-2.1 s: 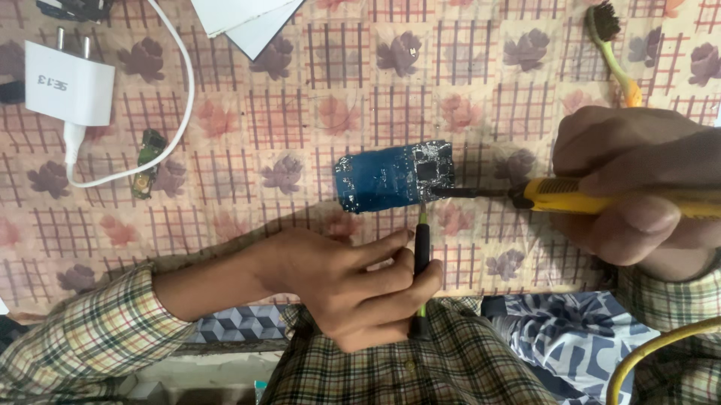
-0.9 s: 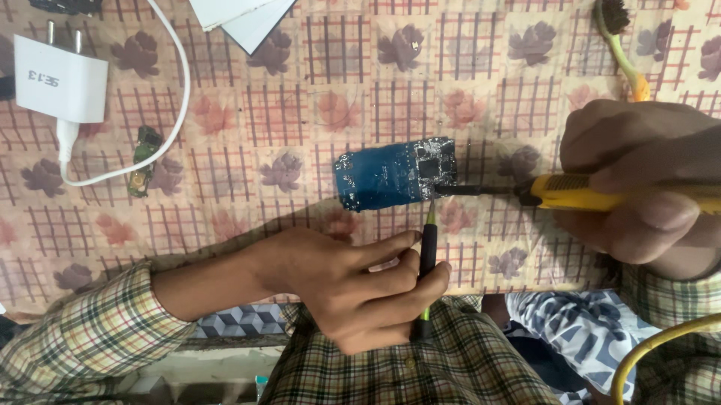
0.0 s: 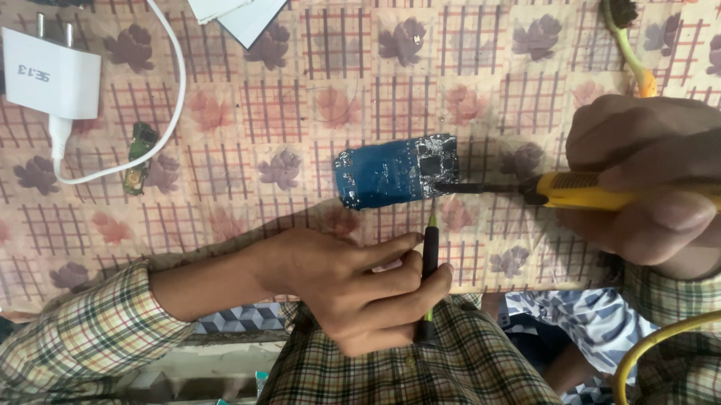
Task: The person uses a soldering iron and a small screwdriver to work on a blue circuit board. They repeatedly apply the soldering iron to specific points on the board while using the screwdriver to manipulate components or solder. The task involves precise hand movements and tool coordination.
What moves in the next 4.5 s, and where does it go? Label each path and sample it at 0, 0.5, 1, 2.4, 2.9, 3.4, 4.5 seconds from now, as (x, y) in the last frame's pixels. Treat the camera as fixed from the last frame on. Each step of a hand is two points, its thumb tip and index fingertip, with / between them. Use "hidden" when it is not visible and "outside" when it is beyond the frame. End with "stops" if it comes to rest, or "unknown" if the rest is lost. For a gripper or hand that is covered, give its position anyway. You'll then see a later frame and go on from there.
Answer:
yellow soldering iron: (616, 195) (614, 196) (615, 196) (617, 197) (617, 198) (617, 210) (636, 33)
small black and green screwdriver: (429, 261) (428, 262) (426, 258) (427, 253) stops
left hand: (425, 293)/(387, 280) (425, 308)/(386, 281) (421, 305)/(389, 283) (421, 297)/(389, 278) (428, 309)/(389, 277) (423, 304)/(390, 276) (425, 302)/(384, 275)
right hand: (576, 203)/(618, 199) (579, 188)/(606, 182) (585, 193)/(607, 174) (619, 193)/(611, 174) (571, 202)/(607, 176) (550, 201)/(598, 194) (627, 44)/(610, 22)

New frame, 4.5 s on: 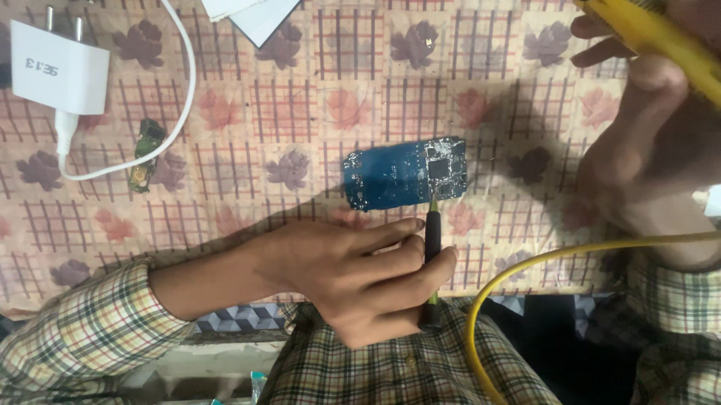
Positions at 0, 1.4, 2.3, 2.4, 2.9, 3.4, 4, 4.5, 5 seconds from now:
yellow soldering iron: (653, 34) (659, 182) (626, 208) (624, 208) (648, 185) (627, 196) (623, 209) (644, 230) (634, 210)
small black and green screwdriver: (433, 249) (430, 254) (427, 251) (424, 248) (409, 232) (400, 242) (383, 225) (372, 220) (371, 211)
left hand: (431, 301)/(390, 273) (422, 293)/(382, 279) (430, 313)/(383, 281) (430, 303)/(392, 280) (420, 259)/(377, 258) (404, 244)/(405, 254) (407, 210)/(408, 212) (416, 221)/(411, 219) (403, 214)/(398, 219)
right hand: (643, 45)/(626, 22) (586, 204)/(618, 191) (557, 228)/(623, 196) (556, 230)/(620, 194) (564, 203)/(584, 190) (556, 220)/(606, 174) (551, 220)/(612, 191) (627, 225)/(616, 204) (623, 210)/(635, 189)

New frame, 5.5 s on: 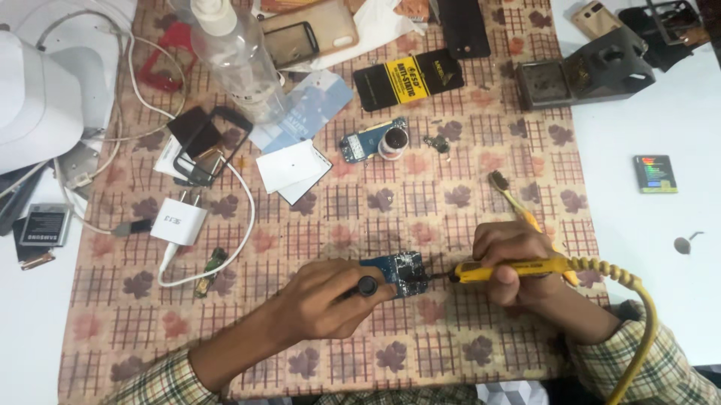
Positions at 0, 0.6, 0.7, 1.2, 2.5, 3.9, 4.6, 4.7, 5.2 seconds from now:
yellow soldering iron: (509, 269) (505, 267) (505, 266) (506, 265) (497, 256) stops
small black and green screwdriver: (359, 288) (359, 282) (360, 279) (359, 278) (360, 264) (362, 263) (332, 232) stops
left hand: (381, 291)/(382, 291) (373, 281)/(385, 282) (371, 280)/(383, 282) (374, 282)/(384, 281) (375, 269)/(389, 267) (378, 272)/(390, 267) (337, 244)/(343, 248) (335, 242)/(345, 246) (342, 237)/(344, 247)
right hand: (505, 273)/(519, 262) (498, 263)/(503, 252) (494, 262)/(502, 252) (498, 261)/(506, 255) (486, 250)/(494, 243) (492, 252)/(499, 242) (491, 253)/(495, 242) stops

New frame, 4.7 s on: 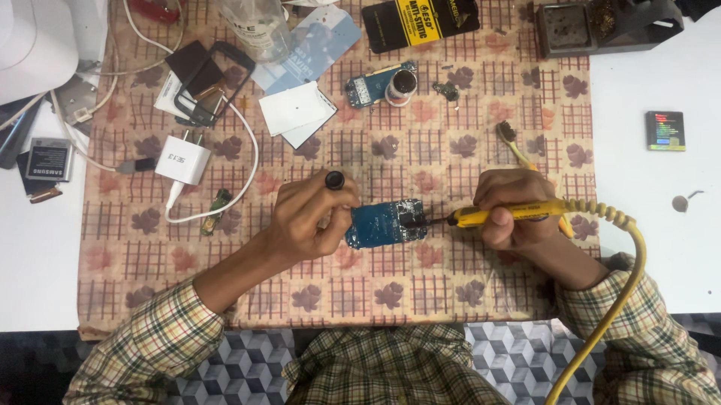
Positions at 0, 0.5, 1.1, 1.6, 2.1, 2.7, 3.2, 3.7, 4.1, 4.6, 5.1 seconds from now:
small black and green screwdriver: (333, 186) (338, 189) (345, 190) (345, 192) (346, 197) (347, 198) hidden hidden hidden hidden hidden
left hand: (337, 197)/(348, 201) (344, 193)/(346, 203) (346, 193)/(353, 202) (351, 195)/(352, 187) (357, 196)/(349, 187) (361, 199)/(351, 187) (363, 200)/(354, 190) stops
right hand: (500, 210)/(504, 198) (497, 207)/(503, 197) (499, 208)/(504, 198) (501, 209)/(507, 197) (500, 208)/(503, 195) (497, 212)/(509, 201) (487, 224)/(501, 206) (493, 195)/(505, 185) (489, 212)/(505, 202) (491, 215)/(516, 206) (490, 211)/(505, 206)

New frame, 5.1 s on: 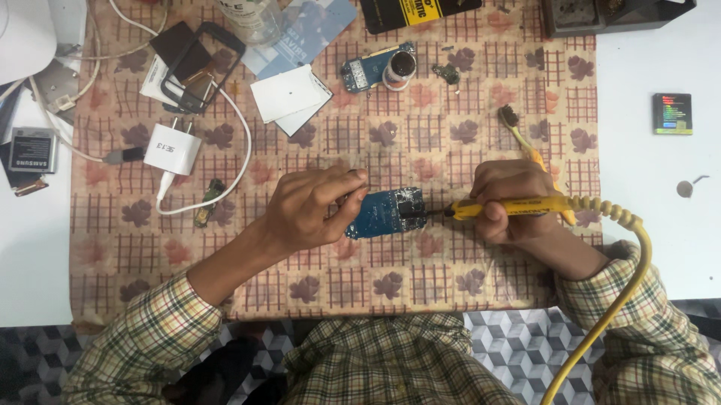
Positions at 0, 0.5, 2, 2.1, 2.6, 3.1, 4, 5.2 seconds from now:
yellow soldering iron: (505, 207) (504, 206) (475, 133) (475, 133) (541, 160) (532, 154) (527, 157) (528, 175)
right hand: (491, 199)/(508, 193) (489, 198)/(501, 191) (453, 130)/(470, 115) (453, 132)/(472, 117) (543, 153)/(538, 137) (539, 136)/(531, 135) (531, 141)/(524, 143) (518, 163)/(538, 143)

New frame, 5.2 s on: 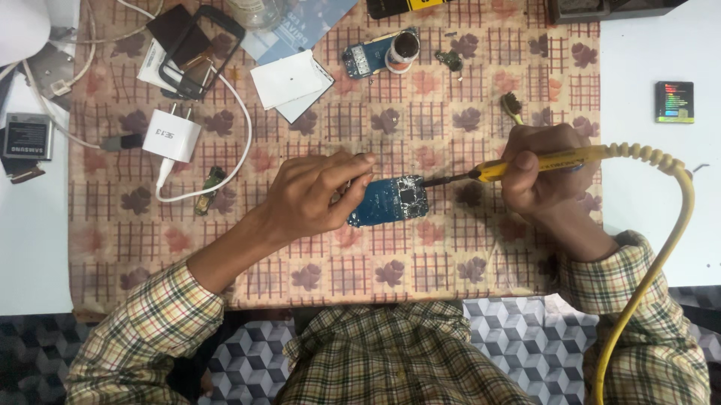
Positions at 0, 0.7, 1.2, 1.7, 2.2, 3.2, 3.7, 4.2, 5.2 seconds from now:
right hand: (522, 151)/(543, 131) (522, 155)/(535, 145) (515, 148)/(530, 145) (517, 151)/(538, 140) (514, 150)/(533, 141) (519, 150)/(543, 134) (519, 150)/(544, 136) (516, 146)/(526, 145) (514, 148)/(530, 139)

